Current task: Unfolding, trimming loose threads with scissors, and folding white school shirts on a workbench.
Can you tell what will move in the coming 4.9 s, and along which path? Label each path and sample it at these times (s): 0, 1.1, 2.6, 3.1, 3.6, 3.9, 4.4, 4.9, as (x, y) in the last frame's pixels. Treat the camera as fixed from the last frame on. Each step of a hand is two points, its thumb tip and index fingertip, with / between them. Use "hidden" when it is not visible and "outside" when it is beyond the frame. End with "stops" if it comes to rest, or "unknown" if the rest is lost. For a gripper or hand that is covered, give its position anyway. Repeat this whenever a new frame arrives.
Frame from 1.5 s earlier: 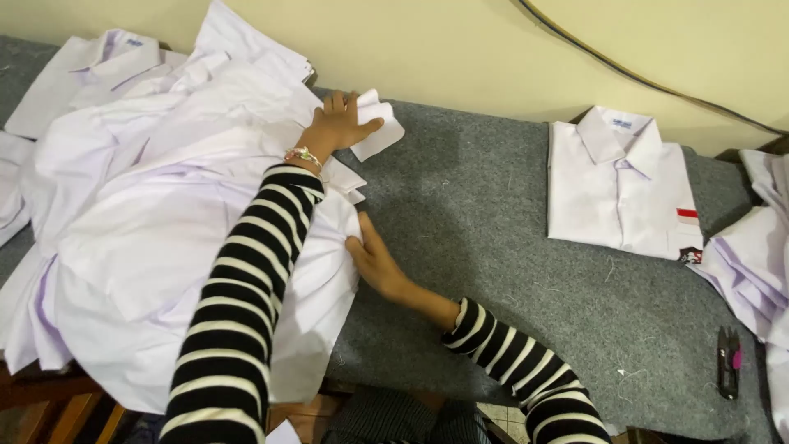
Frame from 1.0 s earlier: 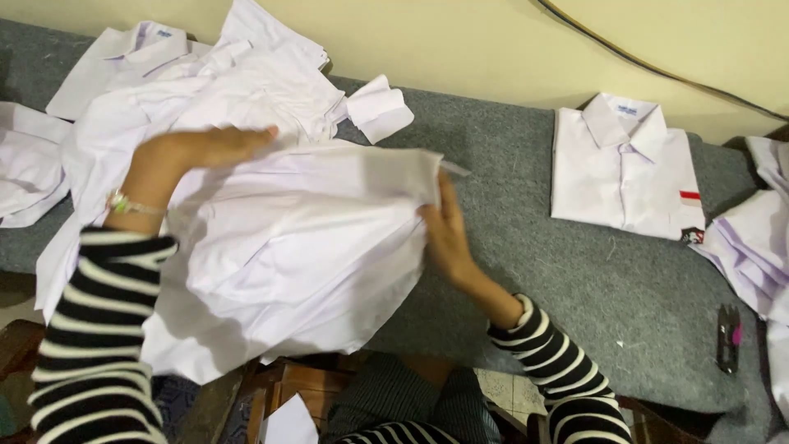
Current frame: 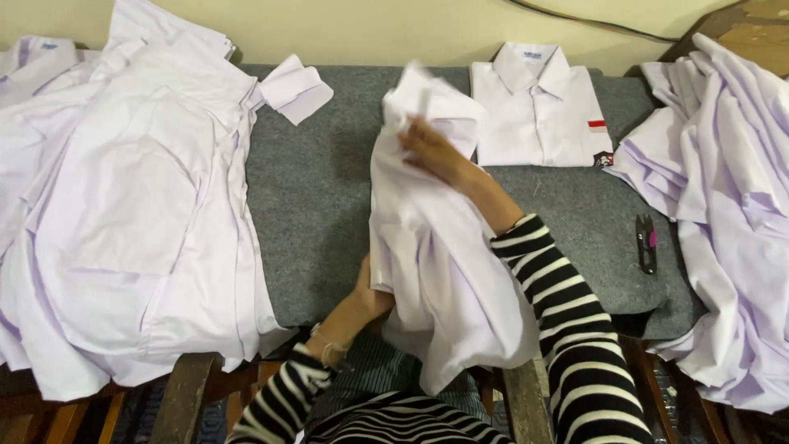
white school shirt: (444, 234) (424, 230) (420, 256) (417, 211) (420, 255) (424, 262) (419, 253) (418, 245)
left hand: (361, 256)/(374, 247) (367, 261)/(370, 238) (383, 172)/(359, 169) (247, 116)/(256, 128) (313, 162)/(304, 163) (325, 200)/(311, 186) (412, 232)/(404, 198) (403, 224)/(387, 191)
right hand: (404, 132)/(399, 126) (416, 319)/(419, 273) (412, 191)/(420, 175) (639, 141)/(626, 143) (571, 194)/(569, 197) (567, 230)/(568, 221) (432, 231)/(440, 203) (459, 224)/(468, 203)

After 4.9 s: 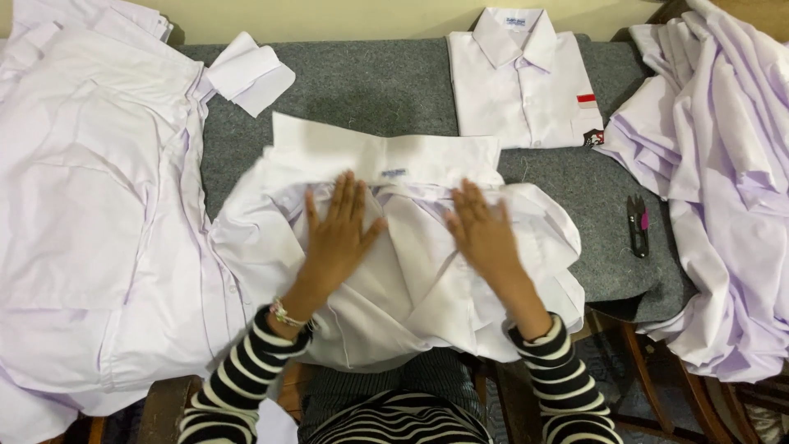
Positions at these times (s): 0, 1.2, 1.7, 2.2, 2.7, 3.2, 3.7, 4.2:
white school shirt: (401, 241) (395, 242) (385, 244) (375, 245) (378, 249) (381, 236) (378, 235) (380, 230)
left hand: (384, 220)/(363, 183) (394, 195)/(379, 197) (453, 260)/(462, 249) (411, 306)/(397, 296) (466, 200)/(469, 190) (450, 210)/(468, 200) (435, 214)/(457, 200) (499, 268)/(514, 258)
right hand: (444, 216)/(452, 191) (530, 144)/(533, 148) (532, 148)/(541, 143) (468, 259)/(467, 238) (433, 274)/(429, 239) (436, 285)/(424, 269) (447, 273)/(445, 238) (593, 238)/(596, 230)

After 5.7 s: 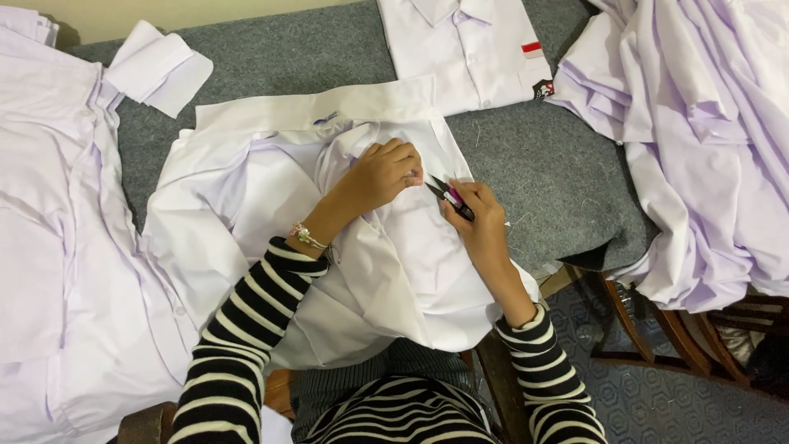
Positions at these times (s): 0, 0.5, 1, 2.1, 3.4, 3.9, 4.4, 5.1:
black and pink thread snips: (451, 197) (455, 200) (461, 208) (458, 215) (458, 216) (458, 216) (442, 197) (437, 193)
left hand: (423, 182)/(413, 176) (422, 188)/(410, 186) (422, 199)/(411, 193) (431, 200)/(418, 193) (432, 196)/(422, 187) (430, 193)/(421, 184) (422, 165)/(417, 164) (416, 166)/(404, 164)
right hand: (443, 201)/(450, 182) (442, 206)/(445, 186) (453, 215)/(451, 195) (449, 221)/(448, 208) (449, 219)/(448, 211) (449, 217)/(447, 209) (436, 203)/(437, 187) (430, 196)/(432, 179)

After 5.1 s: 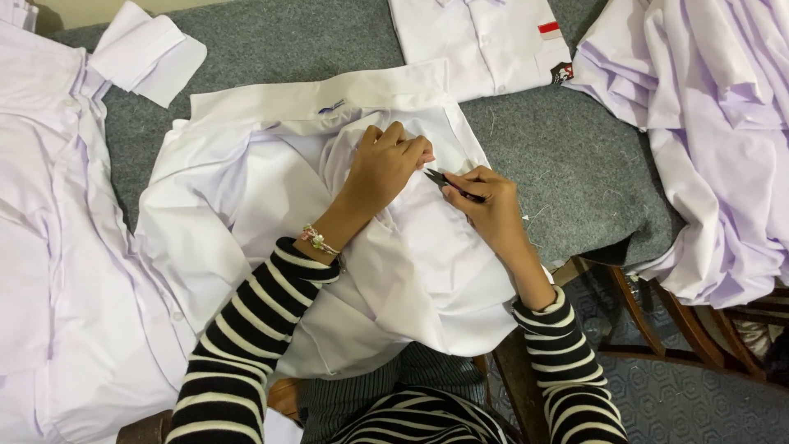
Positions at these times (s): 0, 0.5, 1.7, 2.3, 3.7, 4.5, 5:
black and pink thread snips: (452, 185) (454, 186) (473, 181) (534, 164) (457, 190) stops
left hand: (429, 156)/(415, 154) (427, 157)/(414, 155) (447, 175)/(446, 170) (425, 166)/(422, 165) (417, 165)/(413, 158) stops
right hand: (445, 188)/(447, 170) (445, 187)/(448, 170) (442, 187)/(450, 180) (509, 163)/(514, 164) (441, 196)/(453, 179) (438, 192)/(450, 180) (438, 190)/(449, 182)

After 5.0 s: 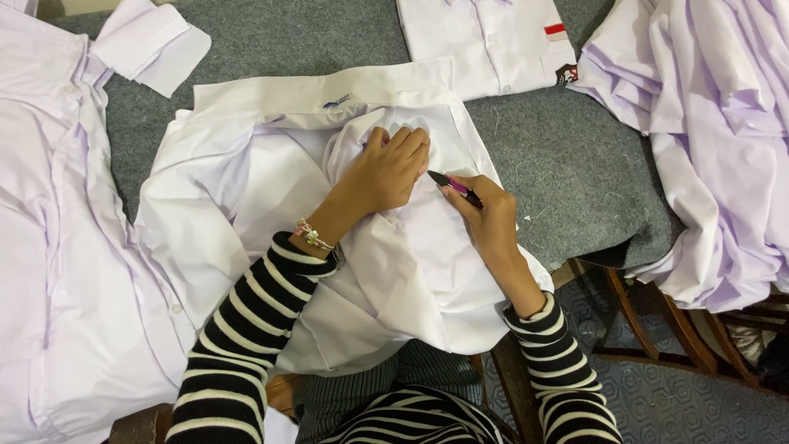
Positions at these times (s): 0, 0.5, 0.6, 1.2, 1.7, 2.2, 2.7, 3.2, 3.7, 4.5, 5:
black and pink thread snips: (456, 189) (466, 180) (475, 175) (464, 192) (527, 170) (541, 169) (510, 181) (537, 171) (469, 184) (457, 209) (444, 214)
left hand: (419, 162)/(418, 159) (418, 161)/(417, 158) (424, 163)/(419, 165) (439, 178)/(428, 180) (415, 169)/(410, 168) (411, 170)/(410, 172) (416, 168)/(415, 165) (422, 179)/(409, 176) (416, 199)/(407, 197) (423, 183)/(415, 182) (420, 190)/(414, 189)
right hand: (441, 188)/(452, 180) (452, 182)/(464, 170) (462, 177)/(472, 165) (437, 192)/(446, 190) (510, 172)/(526, 177) (523, 168)/(535, 173) (491, 187)/(512, 193) (513, 173)/(537, 167) (449, 189)/(467, 172) (437, 216)/(447, 195) (426, 220)/(432, 204)

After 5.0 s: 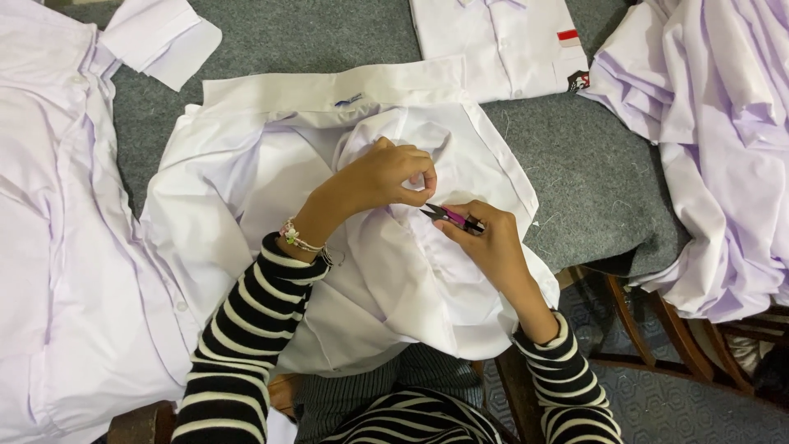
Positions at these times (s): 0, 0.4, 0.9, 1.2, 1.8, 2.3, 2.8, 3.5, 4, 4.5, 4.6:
black and pink thread snips: (454, 218) (454, 220) (453, 220) (455, 220) (475, 205) (478, 209) (497, 202) (582, 178) (548, 197) (555, 205) (559, 200)
left hand: (431, 193)/(424, 192) (429, 192)/(423, 192) (427, 194)/(420, 193) (427, 192)/(421, 192) (433, 187)/(425, 188) (450, 206)/(445, 203) (455, 199)/(456, 195) (432, 178)/(435, 164) (419, 169)/(414, 168) (416, 139)/(409, 140) (414, 136)/(409, 133)
right hand: (436, 224)/(442, 208) (436, 225)/(441, 210) (437, 224)/(440, 210) (437, 223)/(439, 211) (445, 220)/(461, 190) (442, 212)/(448, 203) (463, 197)/(478, 211) (564, 171)/(574, 188) (523, 198)/(534, 204) (526, 209)/(541, 220) (531, 204)/(539, 213)

